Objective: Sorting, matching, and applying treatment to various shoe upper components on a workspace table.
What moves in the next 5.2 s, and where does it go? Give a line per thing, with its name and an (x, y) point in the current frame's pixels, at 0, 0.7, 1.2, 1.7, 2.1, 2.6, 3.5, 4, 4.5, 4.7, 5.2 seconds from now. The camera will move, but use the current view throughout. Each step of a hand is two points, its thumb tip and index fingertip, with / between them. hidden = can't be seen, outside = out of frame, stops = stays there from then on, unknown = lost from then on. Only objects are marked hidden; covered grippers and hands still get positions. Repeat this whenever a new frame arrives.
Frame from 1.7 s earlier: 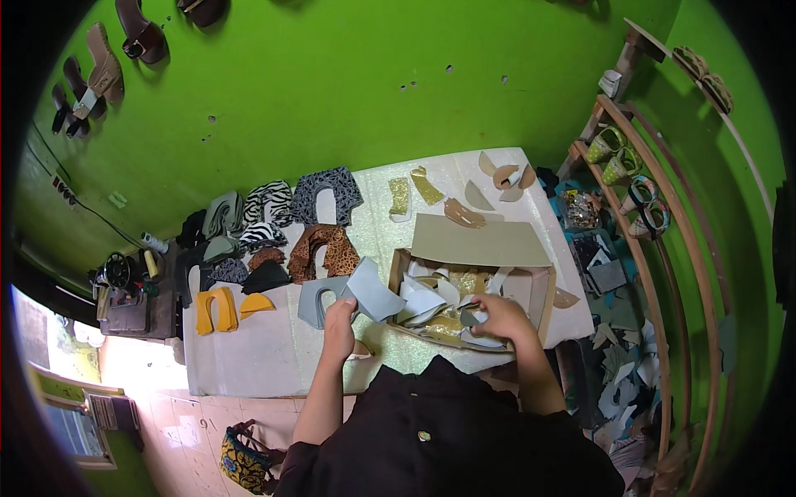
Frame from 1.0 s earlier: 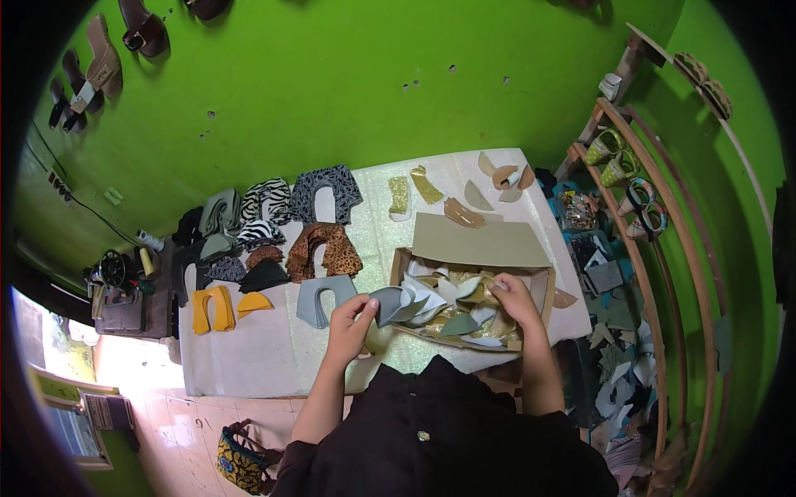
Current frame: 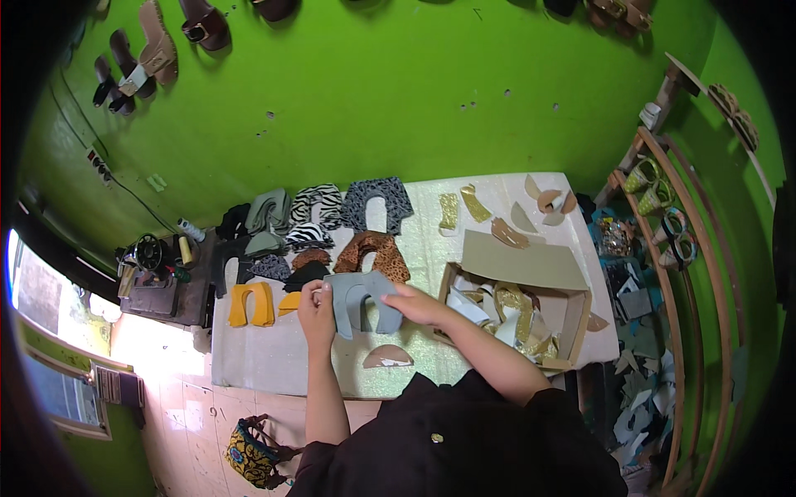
grey U-shaped shoe upper: (358, 291) (376, 297) (383, 300) (374, 298) stops
leopard-print half-moon piece: hidden hidden hidden hidden hidden hidden (538, 305) (507, 335) (520, 315) (517, 309) (536, 308)
left hand: (328, 285)/(327, 286) (351, 295)/(341, 286) (382, 307)/(375, 291) (434, 336)/(439, 309) (432, 335)/(438, 310) (432, 336)/(440, 312) (432, 335)/(439, 314) (489, 341)/(494, 315) (490, 318)/(492, 307) (484, 323)/(485, 317) (455, 333)/(469, 320)
right hand: (381, 295)/(375, 300) (395, 307)/(400, 292) (425, 313)/(428, 310) (484, 331)/(476, 327) (533, 320)/(529, 304) (478, 341)/(463, 328) (531, 318)/(535, 310) (516, 339)/(514, 332) (521, 307)/(509, 314) (521, 303)/(509, 307) (541, 299)/(532, 298)

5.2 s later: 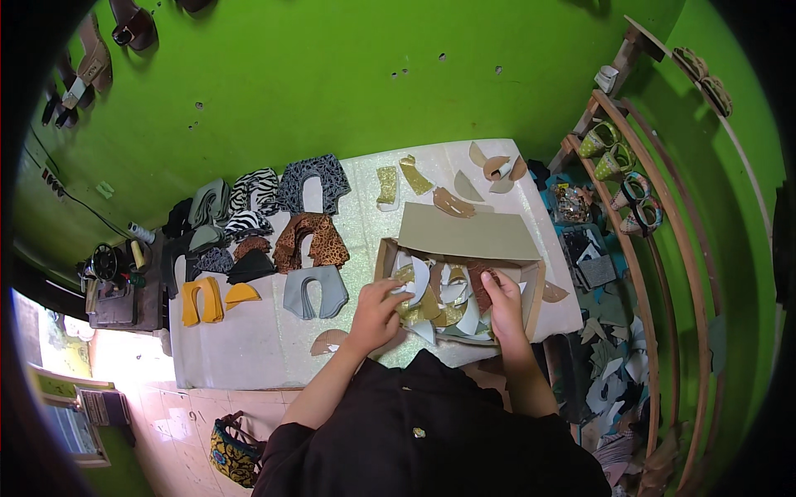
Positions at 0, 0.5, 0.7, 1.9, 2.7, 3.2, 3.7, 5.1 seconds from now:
leopard-print half-moon piece: (480, 282) (372, 317) (293, 298) (257, 245) (250, 246) stops
tan half-moon piece: hidden hidden hidden hidden hidden hidden (441, 279) (334, 341)
left hand: (398, 312)/(410, 298) (354, 315)/(356, 311) (279, 307)/(282, 305) (250, 253)/(248, 246) (331, 346)/(327, 335) (332, 346)/(325, 331) (374, 339)/(374, 324) (320, 348)/(317, 347)
right hand: (488, 271)/(478, 271) (373, 327)/(373, 314) (329, 316)/(327, 308) (277, 251)/(283, 244) (350, 345)/(355, 331) (351, 348)/(358, 331) (445, 300)/(442, 287) (345, 343)/(352, 342)

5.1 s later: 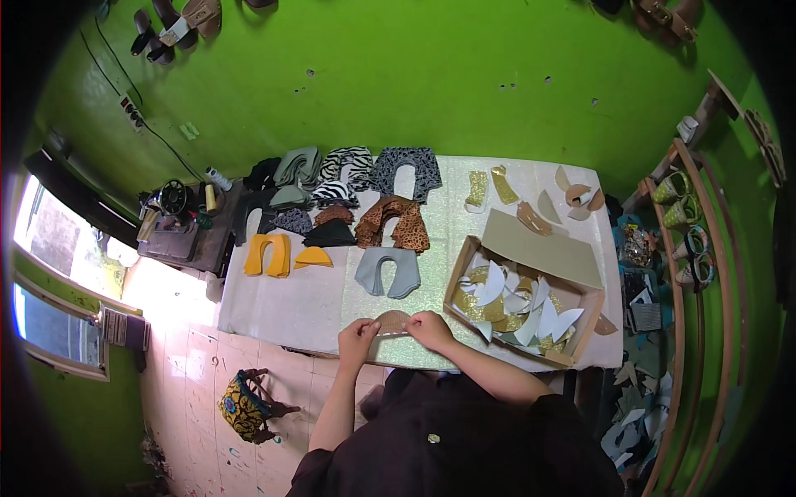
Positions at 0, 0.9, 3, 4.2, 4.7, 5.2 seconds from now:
tan half-moon piece: hidden (520, 349) (396, 322) (386, 321) stops
left hand: (378, 325)/(374, 323) (438, 326)/(438, 310) (391, 322)/(389, 312) (439, 335)/(449, 328) stops
right hand: (403, 326)/(409, 327) (521, 354)/(513, 360) (408, 323)/(413, 324) (482, 284)/(496, 275) (519, 306)/(513, 294) (486, 303)/(475, 292)

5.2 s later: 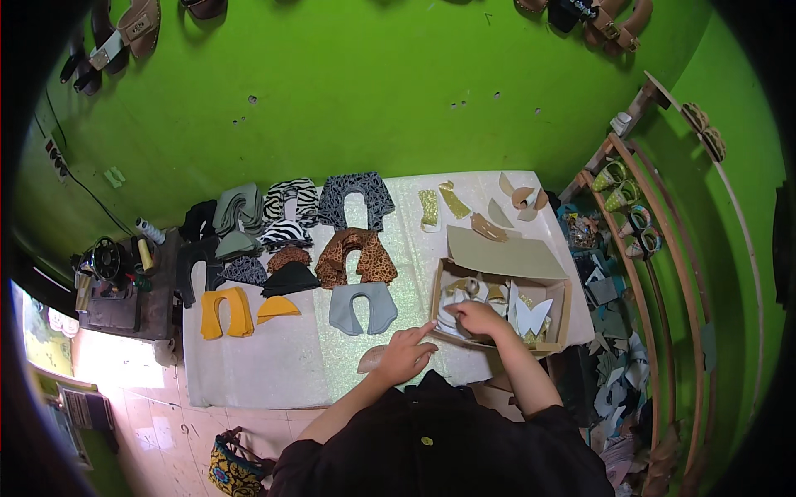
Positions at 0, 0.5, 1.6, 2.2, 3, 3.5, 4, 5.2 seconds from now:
open cardboard shoebox: (501, 296) (501, 296) (498, 298) (496, 298) (489, 304) (487, 307) (488, 305) (500, 298)
left hand: (428, 355)/(434, 349) (428, 356)/(434, 351) (428, 356)/(434, 352) (427, 356)/(433, 350) (421, 357)/(425, 352) (420, 357)/(423, 351) (422, 355)/(425, 350) (491, 309)/(489, 302)
right hand: (462, 316)/(447, 308) (491, 308)/(491, 295) (550, 304)/(551, 284) (522, 325)/(523, 323) (516, 340)/(511, 329) (512, 350)/(509, 346) (510, 317)/(515, 312) (536, 293)/(540, 297)

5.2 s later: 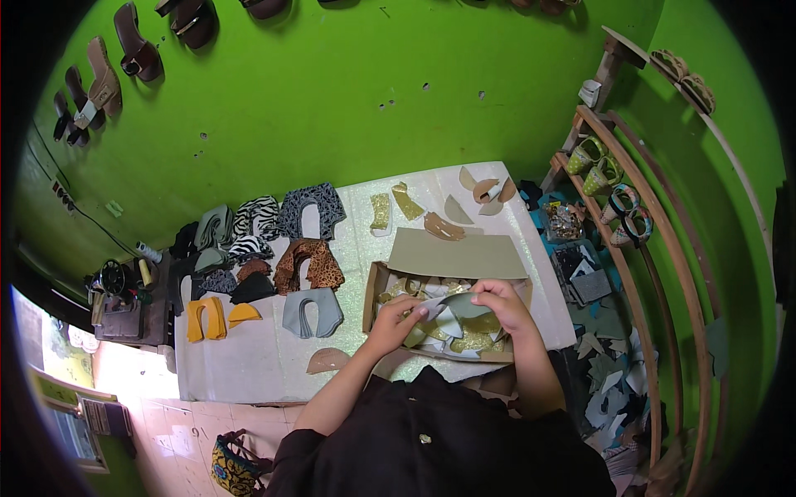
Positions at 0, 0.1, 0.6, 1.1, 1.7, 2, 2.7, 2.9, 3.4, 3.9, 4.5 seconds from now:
green half-moon piece: (466, 306) (494, 277) (451, 310) (304, 359) (229, 338) (228, 338) (204, 262) stops
tan half-moon piece: (430, 303) (420, 309) (423, 335) (423, 335) (423, 335) (423, 335) (423, 335) (423, 335) (423, 335) (413, 321) (400, 302)
left hand: (424, 313)/(425, 306) (410, 316)/(415, 307) (365, 328)/(373, 314) (300, 334)/(310, 332) (249, 344)/(254, 339) (241, 340)/(243, 331) (210, 264)/(210, 262) (214, 257)/(214, 256) (214, 265)/(208, 259) (237, 299)/(235, 294) (296, 339)/(299, 334)
right hand: (474, 296)/(479, 300) (506, 279)/(509, 284) (458, 313)/(460, 310) (327, 360)/(329, 353) (257, 342)/(260, 333) (265, 342)/(271, 339) (284, 326)/(286, 323) (295, 325)/(298, 322) (288, 324)/(291, 320) (382, 312)/(387, 307) (407, 310)/(414, 298)

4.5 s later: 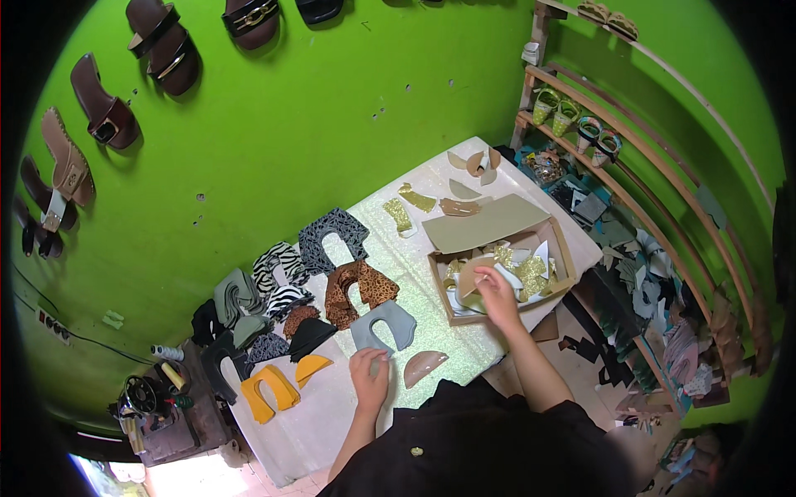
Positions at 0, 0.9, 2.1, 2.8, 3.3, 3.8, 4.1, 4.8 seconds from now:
stack of tan half-moon pieces: (424, 368) (420, 366) (428, 361) (439, 345) stops
tan half-moon piece: (473, 275) (418, 361) (427, 357) (438, 342) stops
left hand: (384, 359)/(384, 353) (417, 369)/(412, 372) (423, 376)/(409, 359) (426, 346)/(414, 333) (478, 331)/(475, 313) (477, 335)/(477, 317) stops
right hand: (476, 281)/(474, 270) (436, 355)/(440, 352) (483, 287)/(483, 274) (510, 277)/(510, 261) (501, 259)/(501, 249) (506, 256)/(506, 244) (501, 292)/(491, 280) (504, 270)/(498, 268)

